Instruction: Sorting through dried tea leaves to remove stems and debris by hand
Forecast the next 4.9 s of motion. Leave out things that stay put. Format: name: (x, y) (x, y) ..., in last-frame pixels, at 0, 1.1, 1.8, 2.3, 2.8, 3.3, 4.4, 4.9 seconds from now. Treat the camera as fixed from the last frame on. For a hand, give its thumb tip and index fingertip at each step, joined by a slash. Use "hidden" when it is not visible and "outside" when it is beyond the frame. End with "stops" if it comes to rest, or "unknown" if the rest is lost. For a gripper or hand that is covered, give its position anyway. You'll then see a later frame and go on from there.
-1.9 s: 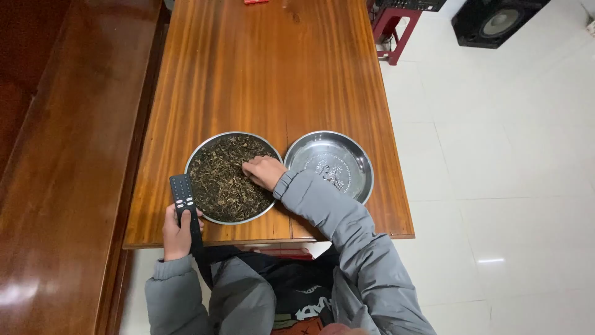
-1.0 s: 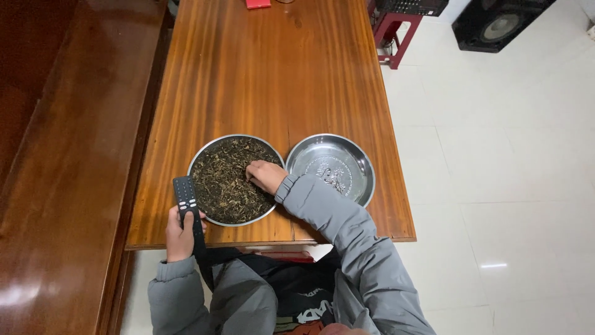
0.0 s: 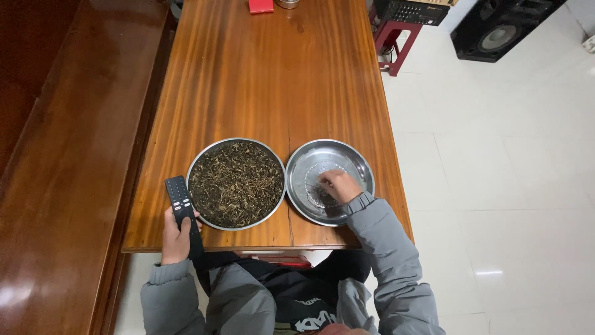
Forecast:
right hand: (322, 185)/(321, 181) (297, 183)/(299, 177) (259, 185)/(262, 176) (253, 187)/(253, 177) (258, 184)/(257, 177) (257, 186)/(258, 180) (255, 187)/(258, 181) (253, 190)/(254, 180)

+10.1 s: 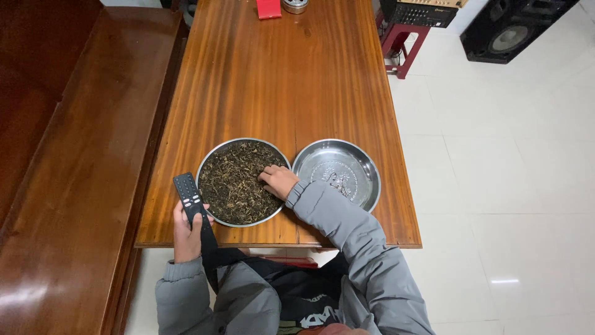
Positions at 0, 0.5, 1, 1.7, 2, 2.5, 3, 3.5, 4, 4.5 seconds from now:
black remote control: (193, 207) (192, 209) (192, 210) (189, 212) (188, 212) (181, 206) (188, 190) (186, 183) stops
left hand: (197, 212)/(185, 197) (196, 211)/(186, 199) (193, 211)/(187, 200) (189, 208)/(185, 202) (189, 208)/(185, 201) (182, 204)/(176, 199) (191, 190)/(182, 185) (187, 179)/(181, 175) (225, 176)/(231, 171) (228, 169)/(229, 172)
right hand: (263, 188)/(262, 179) (263, 187)/(263, 179) (263, 189)/(263, 180) (263, 188)/(262, 180) (263, 188)/(262, 180) (262, 189)/(262, 179) (289, 198)/(286, 187) (321, 198)/(320, 188) (319, 203)/(319, 197) (316, 203)/(315, 197)

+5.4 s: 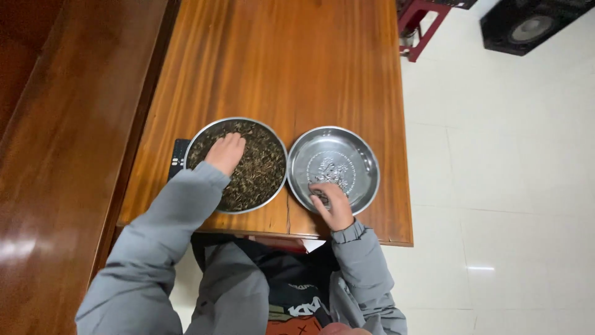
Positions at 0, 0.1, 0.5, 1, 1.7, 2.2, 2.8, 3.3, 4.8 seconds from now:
left hand: (232, 153)/(241, 143) (233, 152)/(241, 142) (242, 157)/(240, 157) (273, 179)/(277, 182) (260, 177)/(260, 170) (176, 182)/(170, 164) (186, 169)/(178, 164) (185, 187)/(173, 183) (177, 188)/(166, 186)
right hand: (311, 196)/(310, 186) (310, 195)/(308, 186) (292, 189)/(292, 183) (277, 180)/(277, 179) (304, 175)/(304, 174) (335, 183)/(337, 185) (344, 181)/(347, 182) (333, 186)/(335, 183) (324, 186)/(326, 184)

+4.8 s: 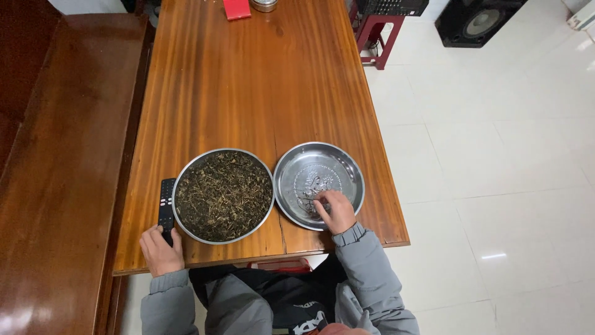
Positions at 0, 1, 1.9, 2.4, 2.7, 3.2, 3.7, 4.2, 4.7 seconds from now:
left hand: (172, 229)/(161, 229) (173, 227)/(162, 228) (174, 228)/(166, 215) (174, 228)/(165, 213) stops

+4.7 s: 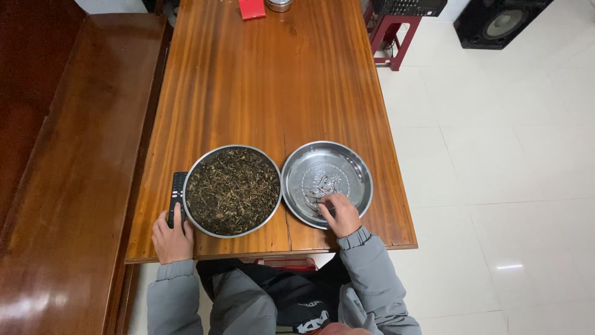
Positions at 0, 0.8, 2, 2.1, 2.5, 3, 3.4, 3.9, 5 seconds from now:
right hand: (319, 205)/(321, 202) (319, 206)/(321, 202) (242, 198)/(236, 187) (241, 194)/(235, 184) (252, 219)/(238, 192) (242, 190)/(238, 186) (245, 216)/(234, 191) (240, 193)/(237, 190) (232, 196)/(226, 190)

